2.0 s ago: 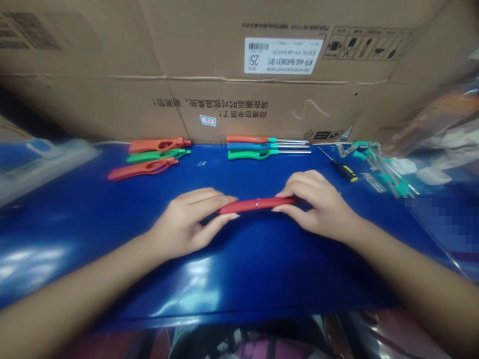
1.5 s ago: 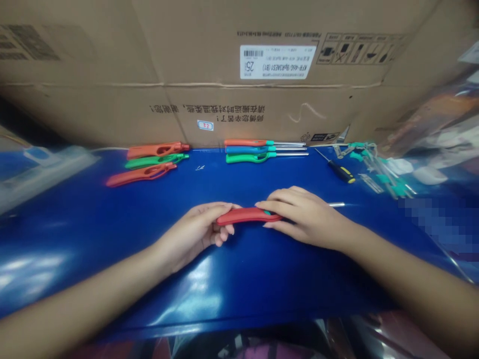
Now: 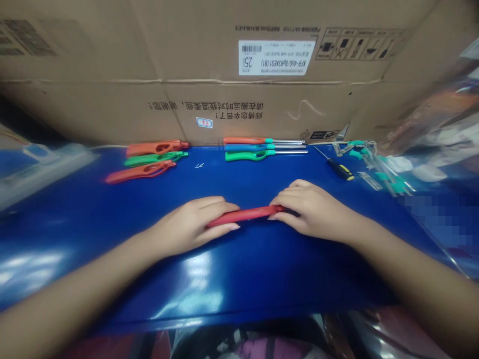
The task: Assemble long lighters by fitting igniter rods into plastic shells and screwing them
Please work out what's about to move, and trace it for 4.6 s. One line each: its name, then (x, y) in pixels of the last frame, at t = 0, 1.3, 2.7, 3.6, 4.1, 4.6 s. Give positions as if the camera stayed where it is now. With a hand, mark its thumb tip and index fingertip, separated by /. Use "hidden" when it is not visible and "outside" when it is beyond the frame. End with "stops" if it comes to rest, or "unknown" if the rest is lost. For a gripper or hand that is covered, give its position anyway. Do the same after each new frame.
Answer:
red long lighter: (258, 213) (257, 207) (263, 209) (259, 216) (272, 221) (269, 221)
black and yellow screwdriver: (339, 169) (339, 169) (340, 134) (214, 172) (273, 174) (272, 187)
small silver screw: hidden hidden hidden hidden (236, 187) (241, 225)
left hand: (236, 229)/(242, 213) (232, 219)/(240, 200) (234, 228)/(235, 209) (236, 232)/(240, 215) (249, 244)/(253, 219) (247, 234)/(248, 220)
right hand: (272, 215)/(274, 213) (278, 206)/(274, 203) (341, 140)/(332, 140) (222, 171)/(223, 170) (283, 154)/(286, 167) (280, 160)/(278, 175)

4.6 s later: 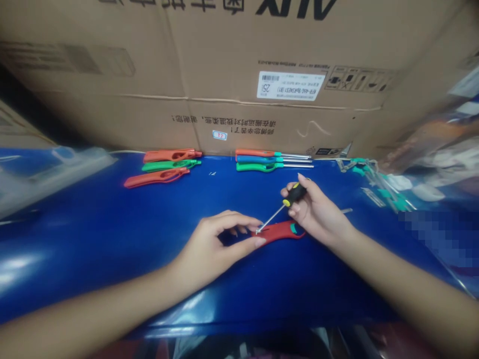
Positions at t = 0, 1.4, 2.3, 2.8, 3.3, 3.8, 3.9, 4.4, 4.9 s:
black and yellow screwdriver: (290, 198) (298, 202) (301, 205) (301, 208) (310, 202) (305, 209) (304, 210) (293, 215) (275, 203)
small silver screw: (257, 232) (257, 241) (256, 243) (262, 254) (265, 242) hidden hidden hidden hidden
left hand: (264, 242)/(264, 228) (260, 246)/(265, 245) (260, 247)/(263, 249) (263, 260)/(268, 266) (264, 256)/(269, 232) (263, 253)/(272, 231) stops
right hand: (294, 174)/(291, 187) (304, 178)/(298, 194) (304, 186)/(300, 190) (290, 221)/(302, 186) (291, 221)/(322, 181) (285, 227)/(310, 188) (284, 229)/(307, 191) (282, 237)/(300, 195) (271, 214)/(259, 178)

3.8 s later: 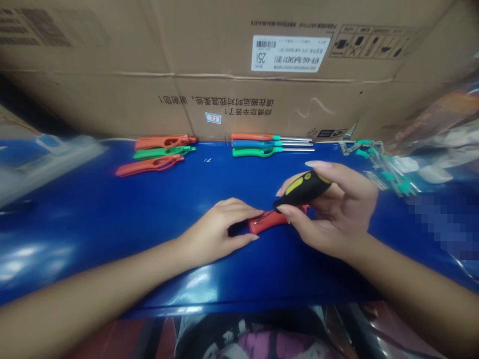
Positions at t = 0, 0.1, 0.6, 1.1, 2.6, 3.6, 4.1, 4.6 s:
black and yellow screwdriver: (299, 190) (298, 192) (286, 197) (266, 183) (286, 200) (288, 195) (276, 195) (288, 197)
right hand: (279, 211)/(305, 167) (278, 213)/(302, 171) (277, 222)/(294, 175) (263, 198)/(248, 157) (279, 207)/(269, 177) (275, 201)/(267, 173) (292, 201)/(258, 168) (274, 209)/(266, 179)

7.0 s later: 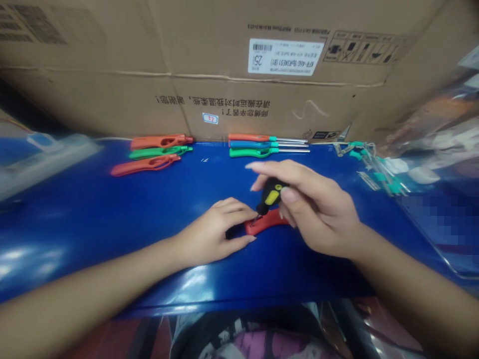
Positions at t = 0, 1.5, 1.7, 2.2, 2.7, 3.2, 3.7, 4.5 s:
red long lighter: (273, 219) (281, 214) (266, 222) (270, 219) (281, 214) (264, 214) (258, 212) (257, 201)
black and yellow screwdriver: (270, 195) (273, 202) (266, 222) (277, 204) (284, 204) (348, 145) (337, 165) (347, 172)
left hand: (254, 238)/(263, 222) (259, 236)/(260, 227) (260, 236)/(264, 227) (260, 236)/(261, 228) (260, 234)/(261, 228) (233, 225)/(244, 207) (231, 217)/(234, 214) (244, 216)/(245, 208)
right hand: (283, 196)/(253, 172) (263, 217)/(246, 191) (262, 226)/(234, 211) (279, 203)/(252, 191) (260, 220)/(247, 194) (336, 147)/(336, 142) (336, 175)/(331, 171) (286, 195)/(277, 190)

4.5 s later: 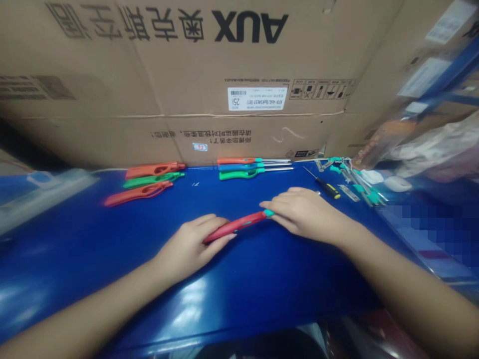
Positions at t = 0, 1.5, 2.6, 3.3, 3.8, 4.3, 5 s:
red long lighter: (244, 222) (252, 213) (251, 179) stops
orange-red shell half with slot: (138, 193) (138, 193) (138, 193) (135, 192) (199, 215) (238, 224) (245, 207)
orange-red shell half: (138, 196) (138, 196) (138, 196) (135, 194) (199, 217) (239, 229) (250, 226)
left hand: (231, 238)/(233, 230) (234, 227)/(235, 211) (236, 185)/(235, 179) (174, 189)/(167, 187) (207, 219)/(204, 222) (234, 236)/(239, 216) (228, 227)/(230, 207)
right hand: (270, 214)/(262, 210) (274, 206)/(272, 207) (274, 206)/(269, 197) (275, 209)/(266, 198) (269, 216)/(261, 206) (260, 230)/(257, 230) (267, 203)/(273, 208)

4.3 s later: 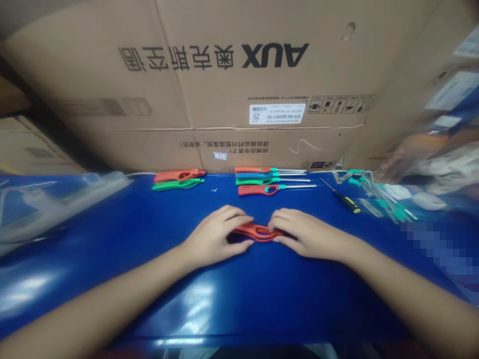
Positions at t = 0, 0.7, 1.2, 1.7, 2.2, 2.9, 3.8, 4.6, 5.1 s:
orange-red shell half with slot: (255, 230) (263, 215) (267, 261) (269, 252) (268, 248) (268, 245) (262, 235) stops
orange-red shell half: (255, 235) (266, 234) (263, 232) (262, 228) (263, 225) (263, 222) (258, 216) stops
igniter rod with teal fitting and wires: hidden hidden hidden hidden hidden hidden (377, 187) (377, 183) (373, 174)
left hand: (251, 241)/(255, 223) (245, 232)/(247, 214) (246, 233)/(255, 226) (244, 231)/(251, 225) (244, 242)/(256, 234) (244, 239)/(256, 229) (251, 260)/(267, 234) (249, 247)/(257, 234) (247, 244)/(255, 234)
right hand: (276, 238)/(273, 238) (284, 212)/(289, 217) (283, 238)/(296, 244) (287, 242)/(293, 239) (282, 240)/(286, 237) (283, 234)/(282, 235) (368, 190)/(371, 188) (372, 183)/(381, 184) (379, 171)/(381, 174)

